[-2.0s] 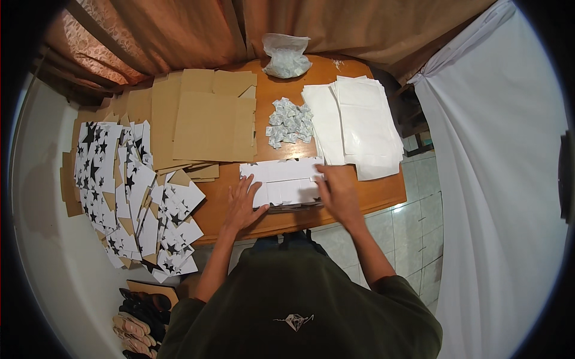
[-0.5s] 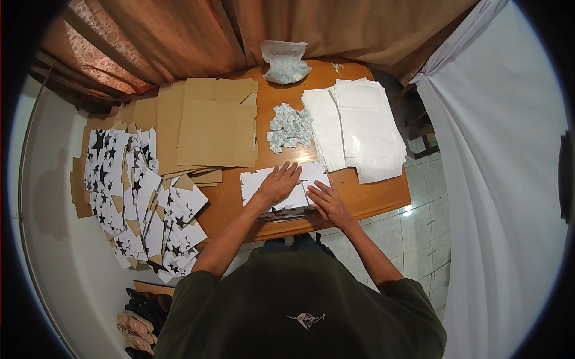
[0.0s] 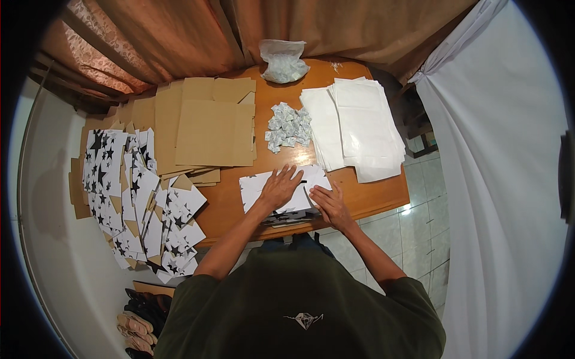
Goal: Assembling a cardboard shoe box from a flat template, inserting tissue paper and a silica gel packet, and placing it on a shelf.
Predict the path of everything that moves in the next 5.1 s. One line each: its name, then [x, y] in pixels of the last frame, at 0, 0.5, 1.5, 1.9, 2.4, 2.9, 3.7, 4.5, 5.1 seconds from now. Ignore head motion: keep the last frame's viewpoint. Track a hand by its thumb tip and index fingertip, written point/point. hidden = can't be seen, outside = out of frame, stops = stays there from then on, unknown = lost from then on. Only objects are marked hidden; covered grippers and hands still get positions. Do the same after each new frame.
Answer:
star-patterned cardboard shoe box: [285, 193] [286, 194] [284, 197] [284, 196] [284, 199] [284, 198] [286, 198] [279, 161] [275, 158]
left hand: [294, 184]/[301, 171] [295, 184]/[300, 172] [304, 192]/[309, 182] [298, 193]/[307, 182] [295, 194]/[308, 183] [296, 196]/[305, 184] [260, 191]/[247, 176] [252, 194]/[224, 177] [245, 191]/[227, 178]
right hand: [316, 205]/[311, 194] [316, 208]/[311, 197] [311, 216]/[313, 196] [313, 215]/[313, 197] [310, 218]/[316, 198] [305, 216]/[314, 199] [309, 209]/[329, 183] [312, 186]/[337, 155] [317, 182]/[328, 163]

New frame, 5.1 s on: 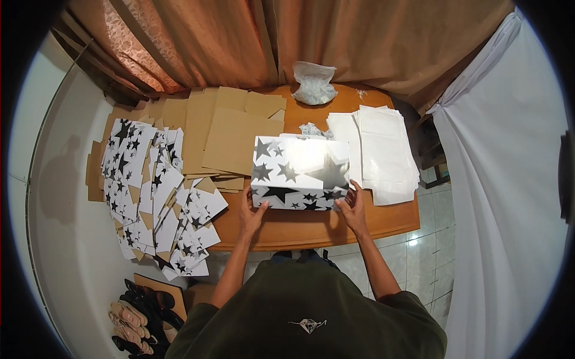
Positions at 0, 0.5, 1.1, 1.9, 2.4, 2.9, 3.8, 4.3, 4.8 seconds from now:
star-patterned cardboard shoe box: [300, 173] [301, 199] [303, 201] [300, 197] [299, 192] [302, 191] [303, 199] [301, 190] [301, 189]
left hand: [267, 202]/[252, 186] [271, 218]/[257, 207] [250, 205]/[260, 211] [278, 202]/[276, 204] [300, 216]/[277, 200] [258, 186]/[250, 179] [262, 202]/[264, 185] [262, 166]/[256, 163] [279, 183]/[289, 167]
right hand: [337, 200]/[348, 183] [332, 217]/[343, 201] [336, 197]/[341, 187] [315, 211]/[330, 207] [324, 196]/[330, 187] [339, 194]/[349, 192] [346, 198]/[341, 180] [340, 165]/[342, 164] [326, 187]/[322, 171]

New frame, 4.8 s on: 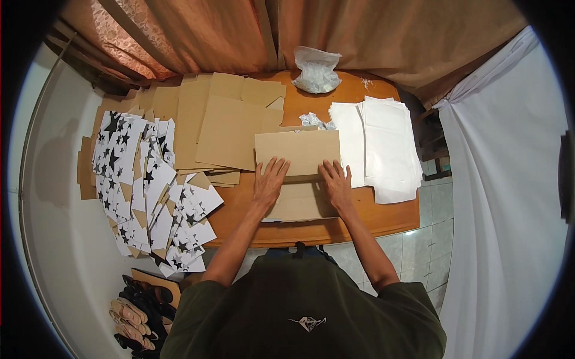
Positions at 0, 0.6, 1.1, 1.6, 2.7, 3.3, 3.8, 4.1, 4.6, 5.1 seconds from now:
left hand: [276, 177]/[287, 161] [282, 176]/[285, 170] [261, 198]/[254, 188] [260, 199]/[258, 188] [260, 198]/[255, 186] [314, 198]/[316, 191] [354, 187]/[349, 180] [382, 184]/[374, 179] [380, 172]/[372, 167] [360, 159]/[349, 153]
right hand: [326, 182]/[321, 165] [328, 178]/[321, 165] [339, 199]/[344, 187] [335, 194]/[339, 184] [343, 200]/[352, 194] [356, 215]/[370, 206] [394, 197]/[400, 189] [407, 187]/[410, 178] [407, 175]/[410, 168] [397, 165]/[401, 160]

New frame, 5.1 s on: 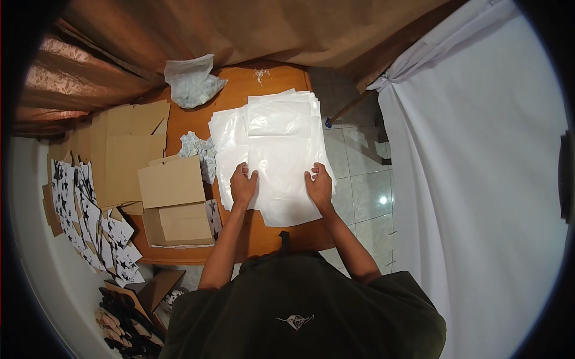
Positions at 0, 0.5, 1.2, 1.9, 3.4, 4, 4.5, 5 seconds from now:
white tissue paper sheet: [285, 182] [282, 180] [268, 197] [232, 248] [179, 220] [173, 212] [183, 212] [191, 214]
left hand: [255, 172]/[244, 166] [256, 170]/[251, 163] [239, 209]/[233, 192] [194, 255]/[196, 246] [149, 232]/[144, 227] [162, 230]/[158, 221] [182, 231]/[181, 221] [189, 230]/[187, 224]
right hand: [306, 173]/[315, 164] [306, 166]/[308, 164] [310, 200]/[311, 193] [268, 231]/[266, 223] [215, 191]/[232, 161] [222, 215]/[223, 190] [200, 227]/[202, 216] [204, 229]/[213, 217]

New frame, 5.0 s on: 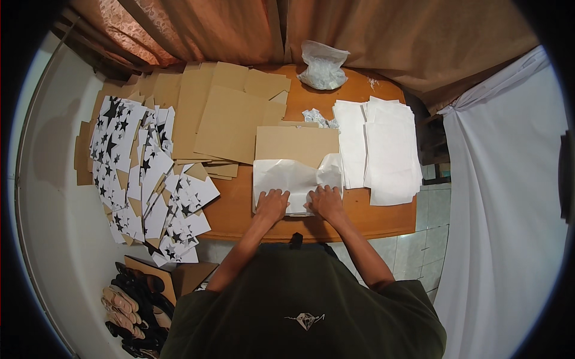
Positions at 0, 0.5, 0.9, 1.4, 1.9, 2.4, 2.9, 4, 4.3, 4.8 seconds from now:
white tissue paper sheet: [297, 186] [297, 191] [295, 191] [296, 193] [295, 191] [298, 186] [296, 194] stops
left hand: [288, 204]/[284, 198] [285, 200]/[286, 190] [279, 202]/[282, 189] [277, 209]/[287, 195] [281, 198]/[288, 194] [280, 197]/[282, 197] [282, 203]/[285, 191] [284, 214]/[291, 196] [282, 217]/[287, 188] [287, 209]/[283, 184]
right hand: [306, 204]/[314, 194] [304, 201]/[309, 193] [310, 200]/[311, 197] [311, 196]/[307, 189] [310, 196]/[305, 186] [314, 198]/[315, 199] [312, 193]/[312, 191] [310, 203]/[305, 195] [313, 211]/[307, 197] [310, 204]/[308, 189]

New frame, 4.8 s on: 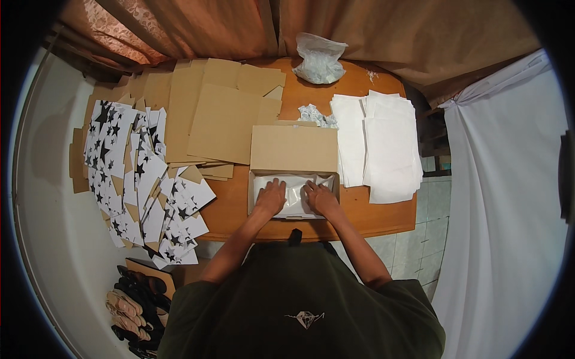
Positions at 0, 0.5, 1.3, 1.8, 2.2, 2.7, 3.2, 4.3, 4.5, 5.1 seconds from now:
left hand: [285, 208]/[280, 182] [281, 216]/[290, 186] [284, 214]/[277, 200] [278, 213]/[270, 189] [280, 215]/[276, 181] [279, 204]/[270, 183] [284, 214]/[273, 185] [283, 197]/[268, 175] [279, 202]/[265, 177] [283, 211]/[272, 211]
right hand: [308, 203]/[305, 187] [308, 208]/[302, 186] [315, 209]/[316, 206] [311, 208]/[311, 203] [306, 203]/[308, 188] [314, 197]/[313, 193] [311, 199]/[298, 187] [308, 203]/[301, 191] [308, 204]/[301, 192] [310, 208]/[312, 205]

